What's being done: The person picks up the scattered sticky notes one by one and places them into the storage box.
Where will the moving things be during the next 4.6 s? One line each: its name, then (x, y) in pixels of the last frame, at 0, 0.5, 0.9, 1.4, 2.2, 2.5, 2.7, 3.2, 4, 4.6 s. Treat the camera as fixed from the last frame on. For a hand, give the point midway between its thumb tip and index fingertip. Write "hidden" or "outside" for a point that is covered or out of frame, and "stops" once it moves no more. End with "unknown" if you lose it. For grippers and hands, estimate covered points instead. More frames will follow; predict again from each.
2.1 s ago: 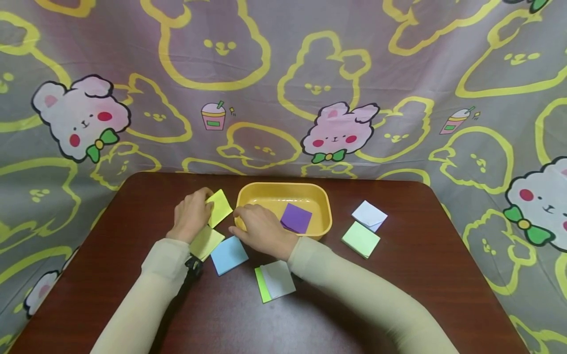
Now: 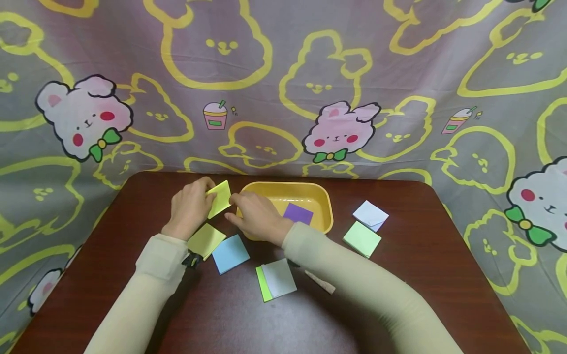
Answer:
bright yellow sticky note pad: (218, 199) (221, 197) (223, 194) (226, 194) (232, 192) (235, 192) (237, 192) (242, 190) (251, 190) (254, 192)
left hand: (214, 191) (216, 189) (218, 187) (221, 185) (227, 184) (231, 184) (233, 183) (238, 182) (247, 182) (249, 185)
right hand: (228, 209) (230, 206) (232, 205) (237, 204) (245, 204) (247, 204) (247, 204) (250, 203) (258, 202) (260, 203)

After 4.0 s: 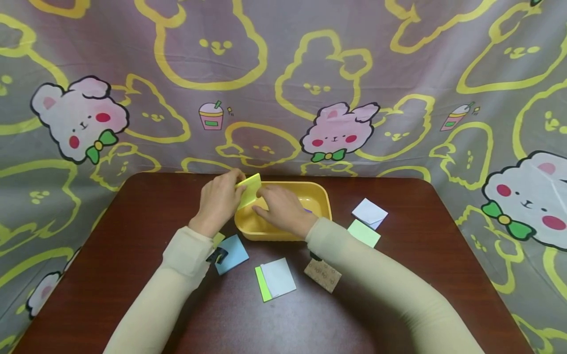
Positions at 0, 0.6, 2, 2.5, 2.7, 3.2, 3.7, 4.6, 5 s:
bright yellow sticky note pad: (248, 191) (248, 198) (254, 209) (256, 214) (258, 215) (257, 217) (258, 216) stops
left hand: (244, 183) (246, 186) (253, 196) (256, 202) (257, 203) (258, 204) (262, 202) stops
right hand: (256, 203) (258, 204) (265, 209) stops

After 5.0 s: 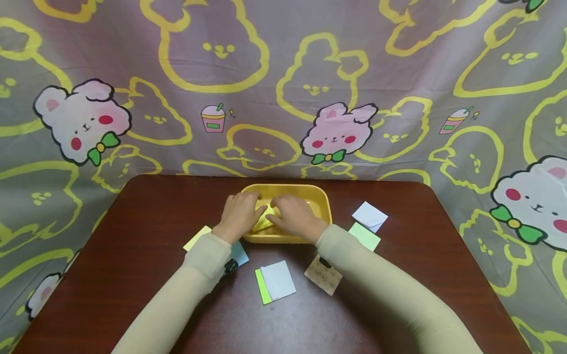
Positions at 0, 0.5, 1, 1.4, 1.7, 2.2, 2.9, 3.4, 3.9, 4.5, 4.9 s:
left hand: (263, 203) (263, 205) (265, 206) (266, 207) (269, 208) (272, 209) (279, 211) (285, 212) (291, 213) (298, 215) (301, 218)
right hand: (269, 212) (272, 211) (276, 212) (279, 212) (282, 211) (285, 209) (293, 206) (299, 206) (305, 205) (313, 205) (317, 206)

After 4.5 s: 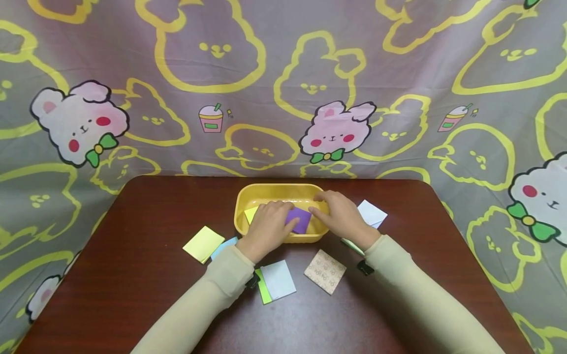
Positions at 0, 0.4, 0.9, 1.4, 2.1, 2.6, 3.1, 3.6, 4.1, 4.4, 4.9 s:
pale lavender sticky note pad: (370, 214) (370, 214) (370, 214) (370, 214) (370, 214) (370, 214) (370, 214) (370, 214) (362, 207) stops
left hand: (296, 215) (299, 217) (305, 220) (310, 222) (316, 225) (320, 227) (327, 228) (335, 229) (338, 231) stops
right hand: (312, 204) (315, 206) (321, 205) (328, 205) (336, 204) (345, 204) (354, 205) (362, 206) (368, 214) stops

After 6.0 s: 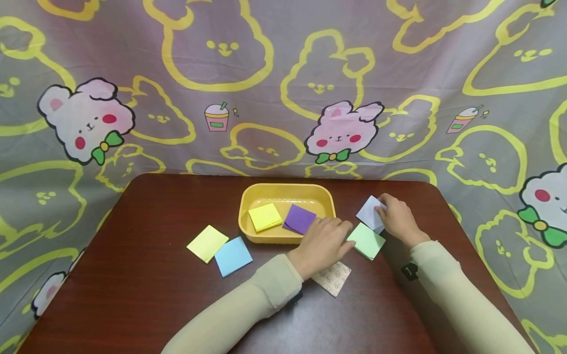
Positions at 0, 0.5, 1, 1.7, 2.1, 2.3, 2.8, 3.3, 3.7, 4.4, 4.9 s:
pale lavender sticky note pad: (373, 214) (374, 216) (375, 216) (373, 214) (372, 211) (372, 210) (373, 210) (367, 212) (368, 215) (361, 216) (362, 213)
left hand: (352, 236) (353, 235) (355, 232) (354, 229) (354, 227) (355, 226) (355, 224) (351, 221) (348, 219) (340, 216) (334, 216)
right hand: (378, 205) (377, 204) (379, 205) (378, 204) (376, 202) (376, 201) (375, 200) (372, 200) (370, 201) (362, 203) (358, 203)

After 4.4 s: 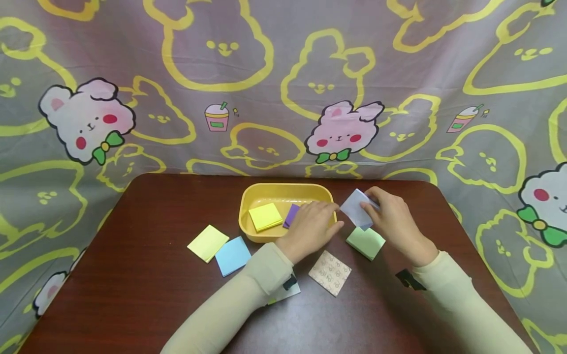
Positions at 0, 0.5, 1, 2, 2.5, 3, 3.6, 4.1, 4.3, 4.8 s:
pale lavender sticky note pad: (358, 209) (354, 209) (347, 210) (334, 208) (326, 206) (319, 209) (311, 213) (307, 215) stops
left hand: (341, 216) (335, 215) (330, 214) (317, 211) (312, 208) (305, 209) (301, 211) (299, 213) stops
right hand: (363, 202) (358, 203) (351, 202) (337, 200) (328, 199) (321, 200) (313, 205) (309, 206) stops

